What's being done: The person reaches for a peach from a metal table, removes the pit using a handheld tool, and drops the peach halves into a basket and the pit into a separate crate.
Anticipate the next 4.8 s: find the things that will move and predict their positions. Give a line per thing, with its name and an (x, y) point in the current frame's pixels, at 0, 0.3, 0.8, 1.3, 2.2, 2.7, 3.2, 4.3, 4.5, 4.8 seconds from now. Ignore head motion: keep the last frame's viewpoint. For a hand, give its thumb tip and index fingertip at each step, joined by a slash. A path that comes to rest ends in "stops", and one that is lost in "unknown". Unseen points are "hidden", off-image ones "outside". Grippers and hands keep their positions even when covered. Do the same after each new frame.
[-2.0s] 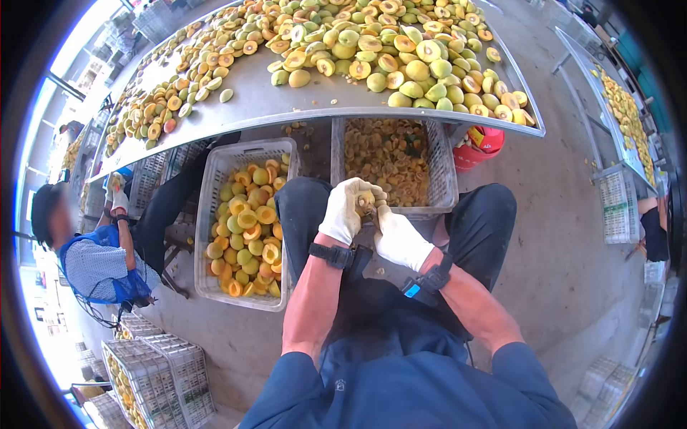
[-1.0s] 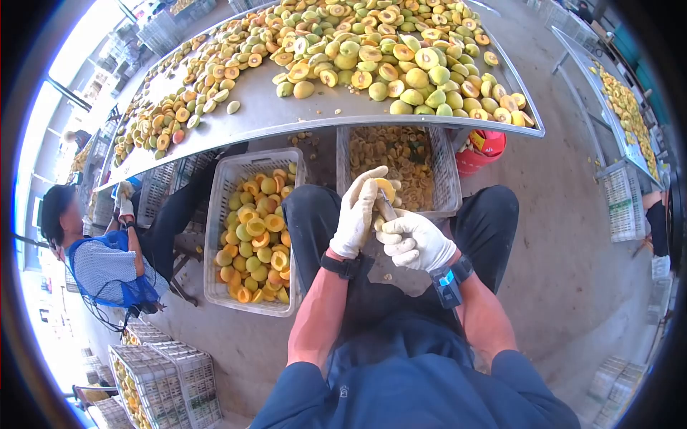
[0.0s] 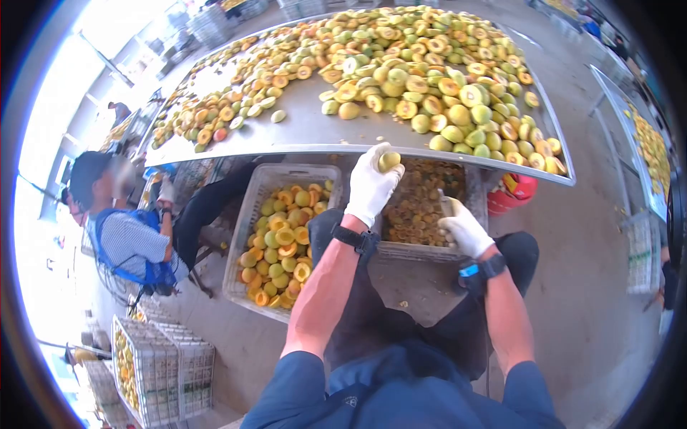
metal pitting tool: (445, 206) (436, 207) (426, 221) (419, 231) (405, 243) (405, 243) (417, 246) (408, 246) (415, 234) (443, 193)
yellow-green peach half: (389, 161) (307, 172) hidden hidden hidden hidden hidden hidden hidden hidden
yellow-orange peach half: (349, 110) (349, 110) (353, 107) (356, 128) (395, 227) (396, 229) (408, 228) (409, 230) (413, 215) (413, 194)
left hand: (395, 166)/(386, 148) (313, 170)/(290, 164) (355, 118)/(348, 101) (367, 137)/(354, 123) (380, 204)/(408, 221) (385, 210)/(407, 223) (397, 209)/(412, 220) (410, 207)/(423, 227) (414, 195)/(427, 214) (411, 180)/(415, 180)
right hand: (441, 225)/(440, 203) (437, 223)/(435, 210) (430, 234)/(425, 219) (423, 242)/(418, 228) (412, 257)/(414, 246) (410, 255)/(414, 244) (411, 263)/(410, 255) (412, 260)/(411, 261) (421, 248)/(415, 248) (439, 214)/(432, 205)

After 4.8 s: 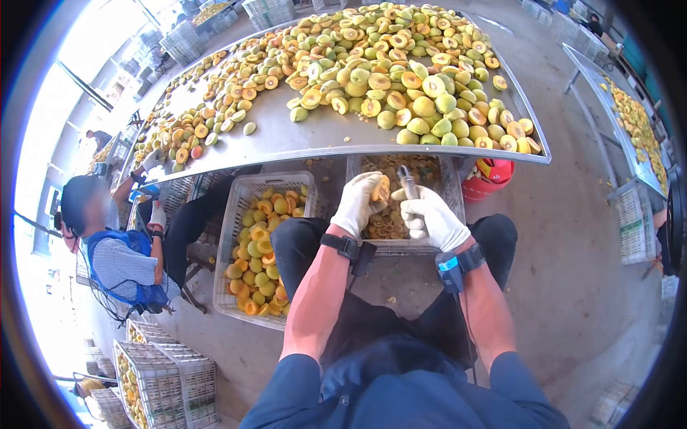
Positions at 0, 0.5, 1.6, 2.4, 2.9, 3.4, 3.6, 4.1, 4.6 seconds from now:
metal pitting tool: (408, 186) (415, 194) (404, 216) (377, 212) (379, 225) (374, 224) (374, 226) (381, 236) (382, 232)
yellow-orange peach half: (380, 190) (259, 188) hidden hidden hidden hidden hidden hidden hidden
green peach half: (298, 114) (298, 114) (301, 115) (339, 193) (367, 210) (362, 211) (363, 213) (372, 219) (375, 219)
left hand: (377, 176)/(382, 176) (267, 187)/(254, 176) (312, 117)/(301, 115) (321, 176)/(355, 187) (350, 197)/(382, 200) (345, 201)/(375, 199) (346, 202)/(375, 201) (368, 198)/(380, 206) (369, 202)/(376, 204)
right hand: (405, 206)/(398, 199) (411, 213)/(410, 205) (403, 224)/(404, 219) (381, 228)/(383, 213) (381, 237)/(387, 230) (376, 234)/(377, 225) (376, 237)/(378, 227) (383, 246)/(385, 237) (384, 247)/(386, 240)

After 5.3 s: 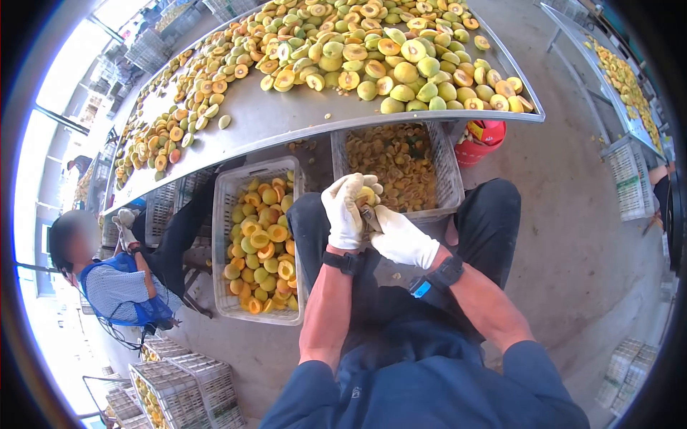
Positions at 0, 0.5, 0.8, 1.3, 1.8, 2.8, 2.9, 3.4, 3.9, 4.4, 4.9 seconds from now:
metal pitting tool: (370, 219) (378, 227) (379, 216) (406, 170) (402, 192) (397, 193) (405, 192) (385, 200) (375, 213) (378, 225) (376, 233)
green peach half: (366, 197) (377, 210) (377, 195) (353, 174) (254, 174) hidden hidden hidden hidden hidden hidden
yellow peach half: (392, 106) (392, 106) (392, 106) (392, 106) (392, 106) (389, 100) (367, 90) (351, 190) (359, 202) (362, 211) (369, 214)
peach pit with flesh: hidden hidden hidden hidden hidden hidden hidden (353, 192) (362, 202) (364, 214) (368, 210)
left hand: (356, 177)/(368, 179) (382, 190)/(395, 203) (360, 173)/(385, 167) (346, 156)/(348, 153) (251, 169)/(235, 174) (393, 91)/(374, 93) (378, 89)/(370, 86) (328, 177)/(362, 173) (337, 191)/(366, 178) (343, 195)/(373, 189) (367, 198)/(384, 204)
right hand: (371, 228)/(370, 219) (377, 248)/(381, 247) (379, 237)/(381, 236) (409, 192)/(404, 160) (408, 203)/(403, 185) (407, 204)/(400, 187) (411, 203)/(406, 189) (397, 215)/(392, 194) (384, 227)/(387, 216) (387, 239)/(387, 226) (381, 256)/(381, 251)

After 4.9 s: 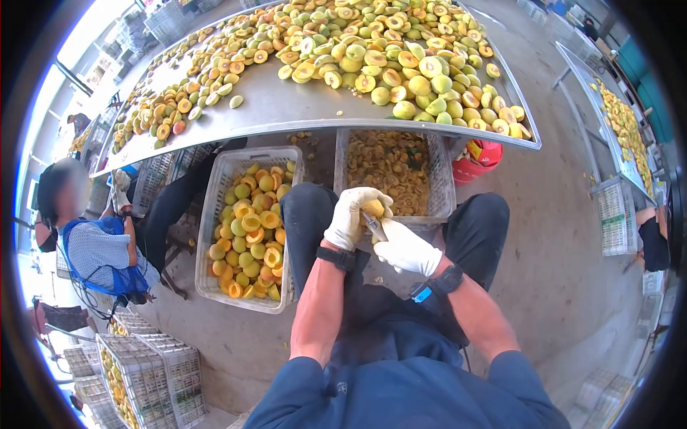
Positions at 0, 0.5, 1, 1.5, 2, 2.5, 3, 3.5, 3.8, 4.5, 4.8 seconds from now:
metal pitting tool: (375, 226) (381, 216) (382, 210) (401, 170) (409, 161) (405, 164) (410, 166) (407, 188) (407, 187) (393, 172) (380, 185)
yellow peach half: (371, 207) (378, 197) (381, 196) (383, 163) (307, 128) hidden hidden hidden hidden hidden hidden
yellow peach half: (405, 109) (405, 109) (405, 109) (405, 109) (405, 109) (405, 109) (405, 109) (408, 108) (401, 105) (358, 162) (358, 170)
peach pit with flesh: (371, 203) (375, 200) (378, 197) (393, 152) (401, 150) (392, 151) hidden hidden hidden hidden hidden
left hand: (372, 191)/(386, 200) (362, 177)/(387, 182) (377, 175)/(394, 191) (379, 144)/(395, 153) (324, 120)/(317, 118) (321, 144)/(307, 129) (393, 150)/(392, 145) (416, 116)/(407, 100) (405, 106)/(402, 97) (337, 143)/(366, 144) (337, 153)/(364, 154)
right hand: (377, 248)/(377, 245) (379, 237)/(377, 234) (386, 224)/(384, 224) (407, 188)/(401, 184) (415, 172)/(417, 150) (409, 175)/(410, 166) (415, 177)/(413, 169) (413, 195)/(411, 195) (412, 194)/(410, 195) (397, 186)/(401, 175) (383, 201)/(389, 190)

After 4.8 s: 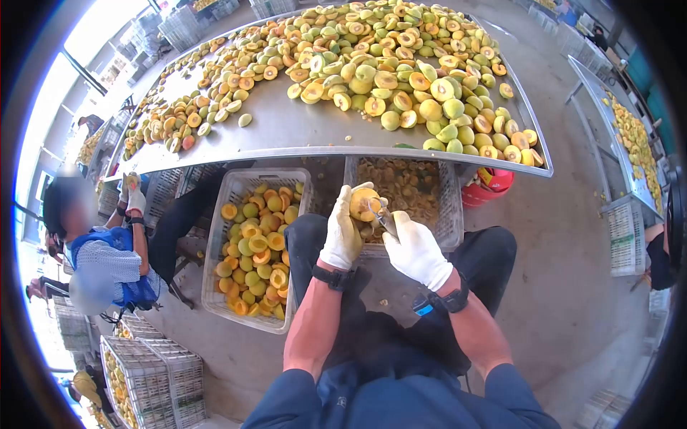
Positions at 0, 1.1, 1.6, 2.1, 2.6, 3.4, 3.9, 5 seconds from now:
metal pitting tool: (385, 220) (380, 213) (373, 229) (377, 233) (379, 241) (373, 243) (378, 247) (392, 245)
yellow peach half: (364, 204) (362, 214) (360, 219) (365, 223) (370, 227) (372, 224) (380, 228) (371, 215)
peach pit with flesh: (366, 205) hidden (364, 219) (368, 222) (372, 229) hidden hidden (388, 229)
left hand: (342, 186)/(370, 188) (336, 193)/(366, 195) (337, 193)/(372, 205) (352, 202)/(375, 214) (361, 208)/(377, 216) (365, 205)/(377, 211) (377, 212)/(390, 220) (368, 195)/(387, 204)
right hand: (387, 237)/(394, 226) (370, 228)/(375, 227) (381, 243)/(387, 231) (387, 243)/(387, 231) (387, 256)/(388, 235) (374, 256)/(377, 245) (378, 267)/(376, 252) (389, 263)/(389, 259)

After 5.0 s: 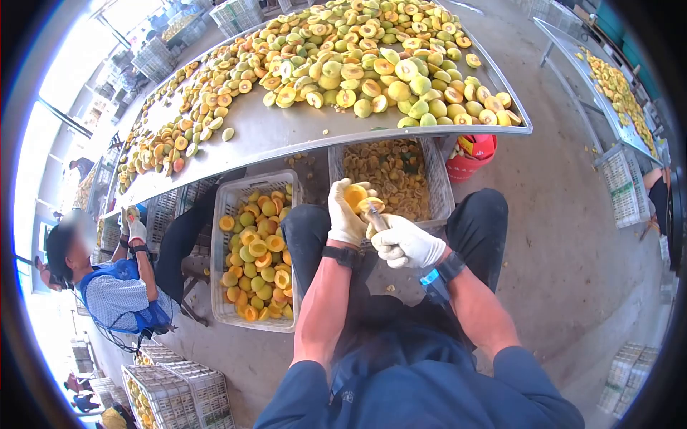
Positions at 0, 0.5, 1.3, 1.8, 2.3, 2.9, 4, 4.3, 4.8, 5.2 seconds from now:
metal pitting tool: (377, 220) (401, 170) (390, 201) (395, 196) (396, 194) (373, 197) (367, 213) (368, 213) (368, 211) (368, 202)
yellow peach half: (355, 197) (316, 161) hidden hidden hidden hidden hidden hidden hidden hidden
yellow-orange peach half: (286, 97) (286, 97) (286, 97) (285, 97) (324, 125) (343, 179) (354, 192) (362, 192) (362, 194) (361, 186)
left hand: (349, 178)/(368, 185) (324, 158)/(320, 151) (284, 117)/(277, 117) (293, 100)/(288, 96) (328, 121)/(315, 117) (329, 163)/(357, 161) (346, 176)/(366, 182) (362, 172)/(371, 182) (366, 179)/(375, 175) (357, 170)/(369, 173)
right hand: (376, 237)/(376, 234) (399, 186)/(395, 174) (394, 207)/(393, 205) (401, 203)/(399, 198) (401, 204)/(399, 200) (378, 209)/(379, 197) (374, 226)/(375, 212) (368, 232)/(370, 225) (371, 234)/(372, 226) (372, 220)/(370, 217)

